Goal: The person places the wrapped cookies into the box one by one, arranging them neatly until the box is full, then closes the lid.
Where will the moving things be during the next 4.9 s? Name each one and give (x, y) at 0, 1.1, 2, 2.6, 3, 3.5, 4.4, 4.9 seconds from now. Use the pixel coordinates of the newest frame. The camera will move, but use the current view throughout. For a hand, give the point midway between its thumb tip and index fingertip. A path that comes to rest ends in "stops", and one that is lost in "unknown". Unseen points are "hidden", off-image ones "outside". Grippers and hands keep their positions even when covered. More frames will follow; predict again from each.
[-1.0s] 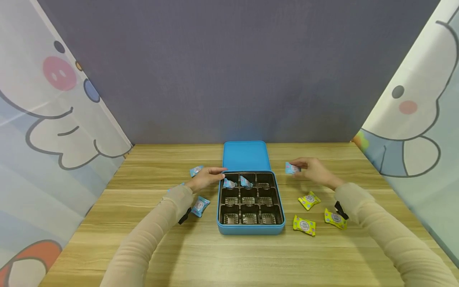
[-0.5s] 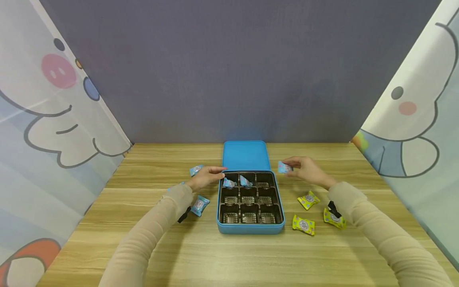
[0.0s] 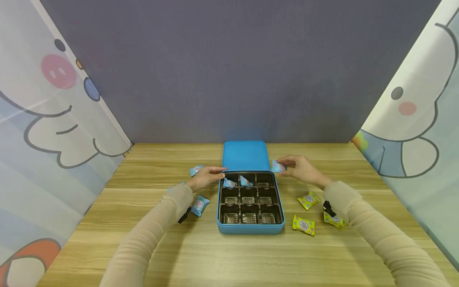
blue wrapped cookie: (278, 167) (265, 171) (263, 176) (263, 177) (262, 178) (262, 179) (259, 182) (259, 182)
right hand: (279, 169) (264, 175) (263, 179) (262, 181) (261, 181) (262, 182) (262, 181) (263, 178)

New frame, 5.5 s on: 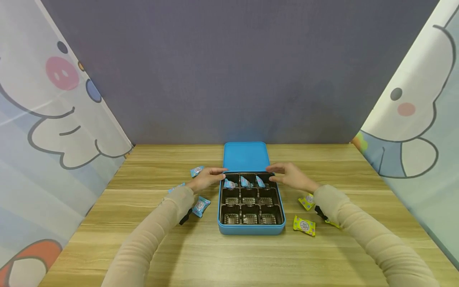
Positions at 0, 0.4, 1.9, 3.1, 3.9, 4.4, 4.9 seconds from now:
yellow wrapped cookie: (308, 202) (308, 202) (308, 202) (308, 200) (307, 198) (306, 196) (301, 190)
right hand: (268, 176) (276, 175) (305, 194) (309, 204) (307, 203) (306, 200) (303, 194)

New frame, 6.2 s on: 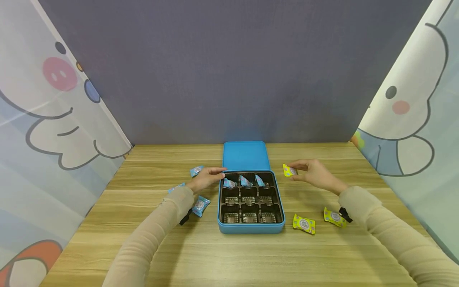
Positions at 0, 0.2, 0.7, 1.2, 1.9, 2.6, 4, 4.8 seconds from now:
yellow wrapped cookie: (290, 171) (285, 170) (278, 170) (270, 173) (258, 176) (248, 179) (229, 188) (229, 191)
right hand: (290, 174) (286, 174) (277, 174) (269, 177) (257, 180) (246, 183) (227, 194) (227, 196)

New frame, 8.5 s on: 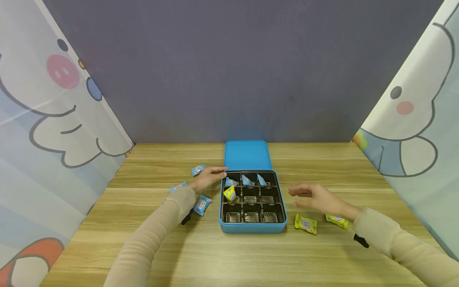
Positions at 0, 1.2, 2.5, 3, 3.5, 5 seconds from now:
yellow wrapped cookie: (306, 224) (305, 223) (302, 214) (301, 204) (294, 194) (259, 186)
right hand: (293, 201) (301, 226) (300, 219) (299, 209) (292, 197) (255, 189)

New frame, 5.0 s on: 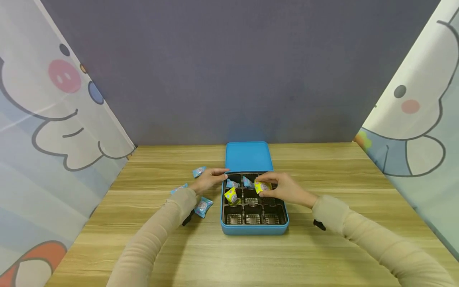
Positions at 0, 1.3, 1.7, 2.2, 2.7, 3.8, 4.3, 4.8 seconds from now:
yellow wrapped cookie: (262, 187) (249, 195) (249, 194) (249, 196) (248, 198) stops
right hand: (257, 190) (245, 198) (244, 198) (247, 201) (247, 200) (258, 185) (275, 182) (296, 187)

